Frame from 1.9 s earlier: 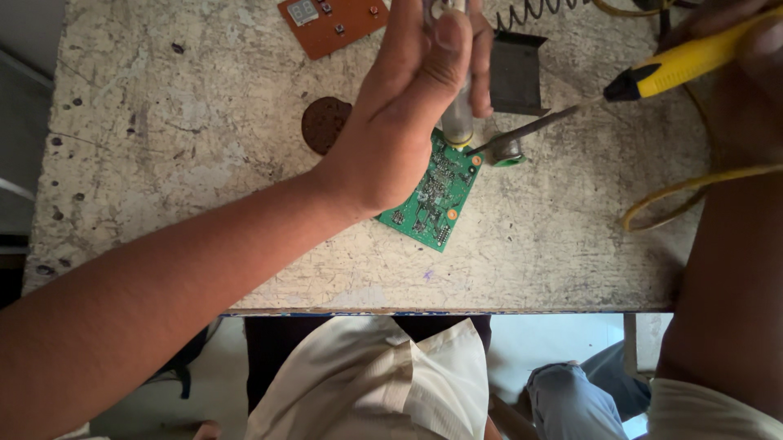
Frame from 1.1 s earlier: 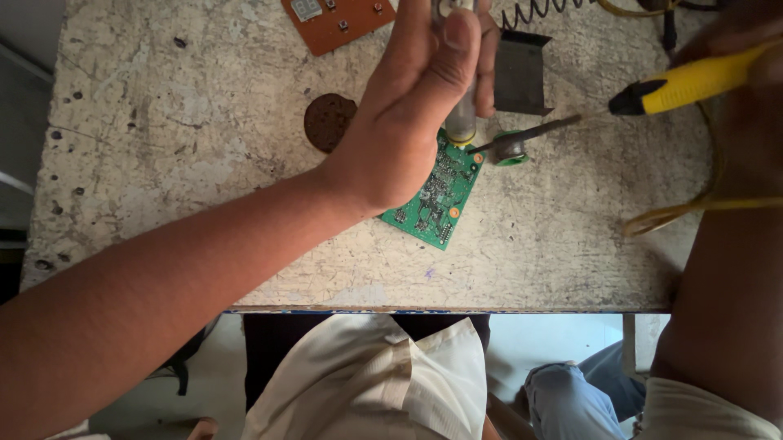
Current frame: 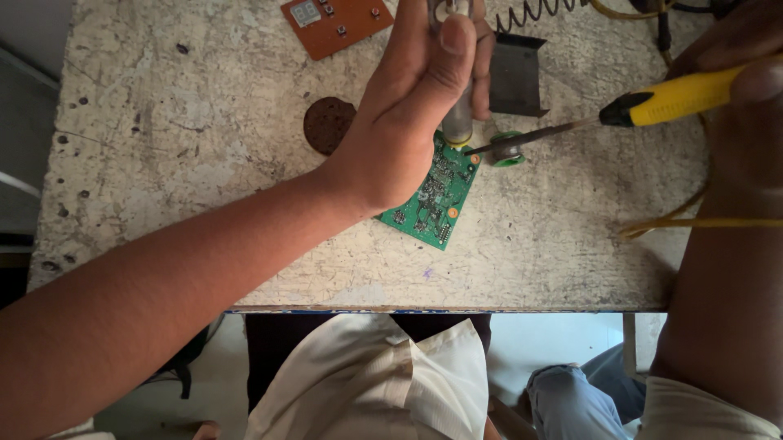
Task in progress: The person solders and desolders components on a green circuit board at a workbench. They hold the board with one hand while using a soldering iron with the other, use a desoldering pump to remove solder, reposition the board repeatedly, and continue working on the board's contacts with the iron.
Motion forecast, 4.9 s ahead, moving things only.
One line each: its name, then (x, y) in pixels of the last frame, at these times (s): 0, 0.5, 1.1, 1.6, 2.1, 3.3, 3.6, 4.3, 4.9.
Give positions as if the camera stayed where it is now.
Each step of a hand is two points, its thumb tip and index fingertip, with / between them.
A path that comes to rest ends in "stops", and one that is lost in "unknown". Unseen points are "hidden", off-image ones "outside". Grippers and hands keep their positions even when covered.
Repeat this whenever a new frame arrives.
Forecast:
yellow soldering iron: (648, 105) (649, 104) (645, 132) (645, 123) (644, 129) (635, 117) (637, 118) (636, 120) (641, 91)
clear desoldering pump with yellow ends: (455, 67) (455, 69) (456, 68) (457, 68) (457, 68) (442, 4) outside (424, 29) (436, 27)
left hand: (437, 65)/outside (438, 64)/outside (439, 66)/outside (442, 65)/outside (441, 66)/outside outside outside/(407, 11) outside/(449, 25) (470, 49)/(457, 27)
right hand: (751, 62)/(706, 67) (756, 76)/(715, 68) (749, 91)/(717, 81) (731, 110)/(705, 94) (727, 119)/(703, 99) (647, 100)/(651, 91) (655, 106)/(660, 88) (672, 114)/(672, 93) (677, 103)/(672, 97)

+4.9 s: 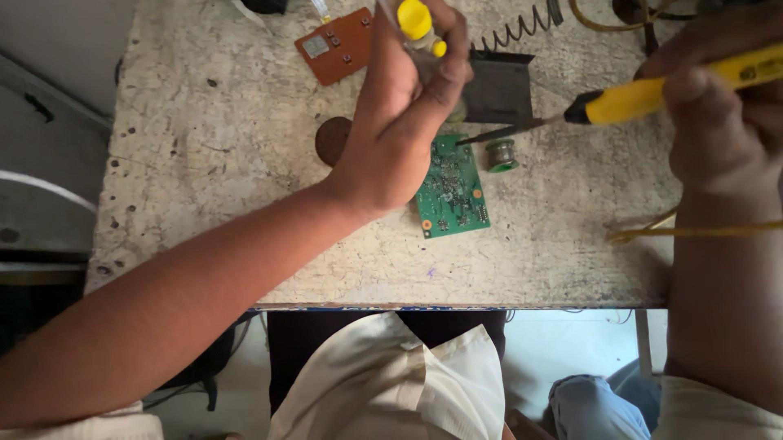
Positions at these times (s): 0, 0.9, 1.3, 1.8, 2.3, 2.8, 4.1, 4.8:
yellow soldering iron: (630, 100) (620, 78) (626, 78) (638, 74) (634, 61) (632, 56) (629, 51) (628, 50)
clear desoldering pump with yellow ends: (428, 55) (446, 123) (450, 133) (454, 133) (453, 134) (453, 136) stops
left hand: (460, 72)/(446, 54) (436, 249)/(424, 117) (419, 241)/(417, 137) (422, 242)/(423, 134) (419, 242)/(427, 126) (411, 236)/(425, 133) stops
right hand: (664, 110)/(661, 104) (658, 50)/(644, 55) (668, 49)/(654, 49) (689, 43)/(670, 47) (683, 34)/(663, 31) (673, 25)/(662, 24) (679, 26)/(660, 30) (687, 28)/(663, 30)

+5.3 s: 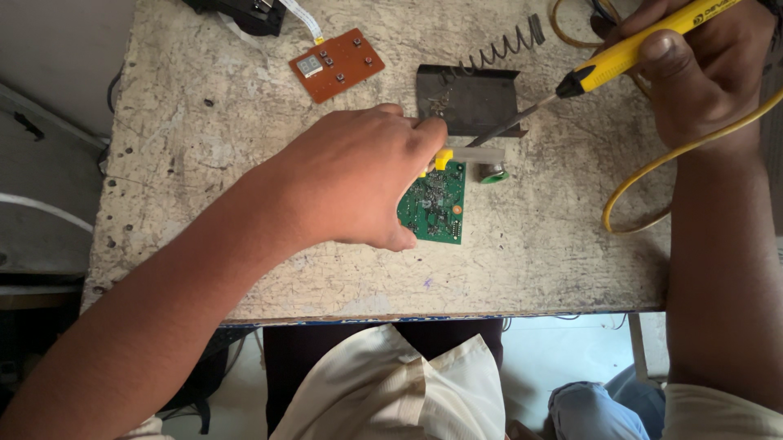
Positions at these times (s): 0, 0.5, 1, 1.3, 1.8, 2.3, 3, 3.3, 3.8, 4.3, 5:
yellow soldering iron: (604, 66) (605, 66) (606, 66) (607, 66) (612, 80) (611, 79) (608, 87) (611, 91) (608, 107) stops
clear desoldering pump with yellow ends: (444, 154) (444, 155) (444, 156) (444, 156) (444, 154) (445, 155) (445, 155) (445, 155) (444, 155) (442, 155) (437, 115)
left hand: (402, 246)/(417, 148) (403, 246)/(417, 150) (404, 246)/(417, 150) (403, 247)/(416, 154) (403, 247)/(417, 151) (403, 248)/(415, 152) (403, 245)/(412, 154) (402, 245)/(415, 152) (402, 245)/(417, 152) (402, 246)/(414, 153) (443, 201)/(430, 126)
right hand: (653, 43)/(632, 42) (652, 35)/(633, 41) (652, 31)/(631, 33) (660, 36)/(632, 39) (657, 70)/(633, 66) (655, 73)/(631, 70) (662, 73)/(641, 71) (657, 81)/(638, 79) (664, 92)/(641, 81) (658, 95)/(636, 89) (641, 93)/(633, 71)

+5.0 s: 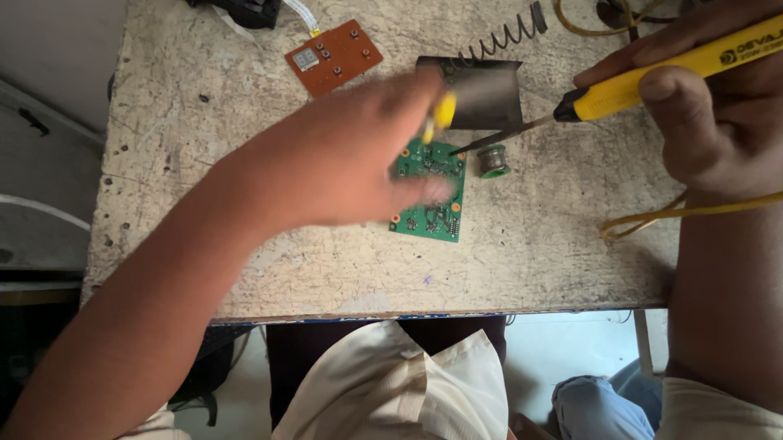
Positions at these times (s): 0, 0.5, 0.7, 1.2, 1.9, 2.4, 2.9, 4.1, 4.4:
yellow soldering iron: (613, 95) (609, 92) (603, 93) hidden hidden (642, 42) (619, 47) (591, 57) (587, 55)
clear desoldering pump with yellow ends: (438, 108) (430, 71) (441, 78) (454, 84) (480, 81) (530, 82) (502, 78) (343, 81) (361, 101)
left hand: (445, 195)/(431, 119) (420, 60)/(435, 75) (419, 67)/(435, 82) (434, 84)/(442, 96) (452, 98)/(451, 107) (507, 108)/(534, 37) (461, 59)/(472, 76) (334, 104)/(303, 90) (357, 127)/(334, 64)

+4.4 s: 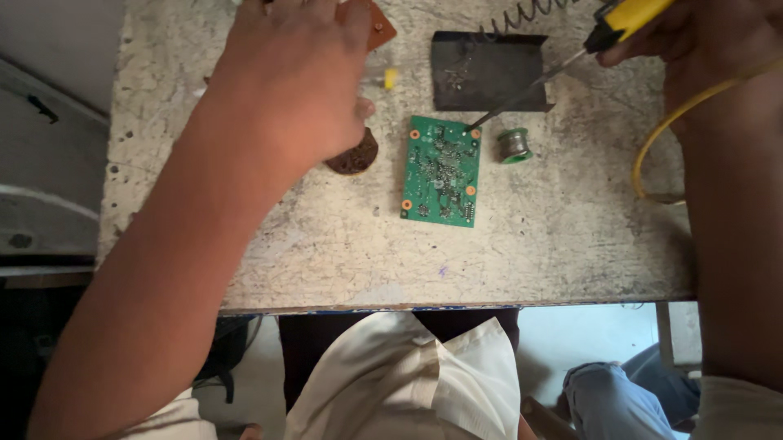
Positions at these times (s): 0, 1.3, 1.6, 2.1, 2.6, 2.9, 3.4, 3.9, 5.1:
green circuit board: (440, 171) (449, 133) (452, 97) (412, 193) (406, 236) (390, 224) (402, 60) (407, 35) (438, 66)
yellow soldering iron: (617, 26) outside outside (725, 160) (642, 261) (572, 288) (617, 151) (539, 222) (513, 243)
clear desoldering pump with yellow ends: (372, 79) (225, 68) stops
left hand: (368, 109)/(343, 40) (449, 157)/(448, 101) (460, 135)/(459, 62) (435, 203)/(419, 157) (386, 170)/(375, 166) (355, 169)/(335, 148) outside outside (390, 69)/outside
right hand: outside/(650, 20) outside outside (733, 203)/(745, 182) (626, 275)/(692, 279) (566, 281)/(645, 287) (590, 180)/(655, 193) (509, 231)/(578, 250) (499, 261)/(538, 275)

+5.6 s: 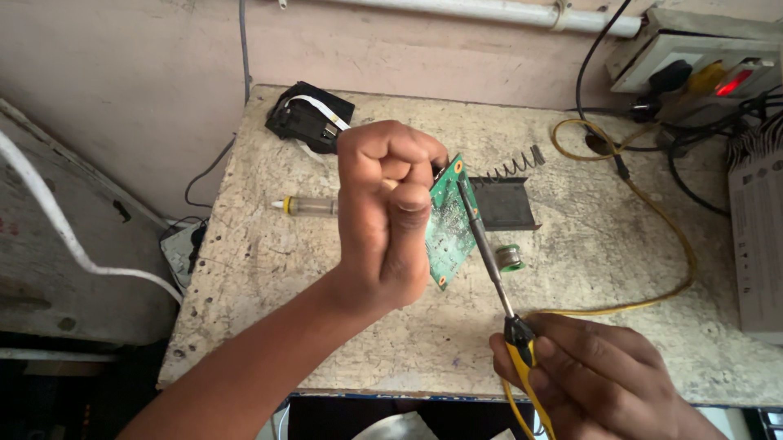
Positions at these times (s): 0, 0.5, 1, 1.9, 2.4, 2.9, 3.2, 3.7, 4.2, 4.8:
green circuit board: (449, 222) (450, 221) (450, 222) (450, 228) (443, 222) (448, 222) (450, 221) (462, 229) (513, 295) (515, 290)
yellow soldering iron: (519, 339) (515, 339) (510, 334) (507, 326) (541, 315) (513, 318) (513, 318) (641, 251) (620, 234) (629, 245)
left hand: (415, 189)/(413, 157) (417, 183)/(415, 155) (406, 176)/(417, 160) (389, 155)/(413, 145) (384, 139)/(411, 139) (388, 139)/(412, 138) (391, 145)/(412, 142) (456, 174)/(442, 156) (509, 289)/(508, 250) (502, 286)/(524, 270)
right hand: (493, 352)/(545, 378) (493, 349)/(534, 377) (489, 340)/(524, 374) (498, 328)/(530, 364) (515, 327)/(569, 348) (494, 322)/(537, 355) (502, 324)/(540, 355) (577, 275)/(618, 267) (543, 294)/(623, 284) (539, 290)/(629, 294)

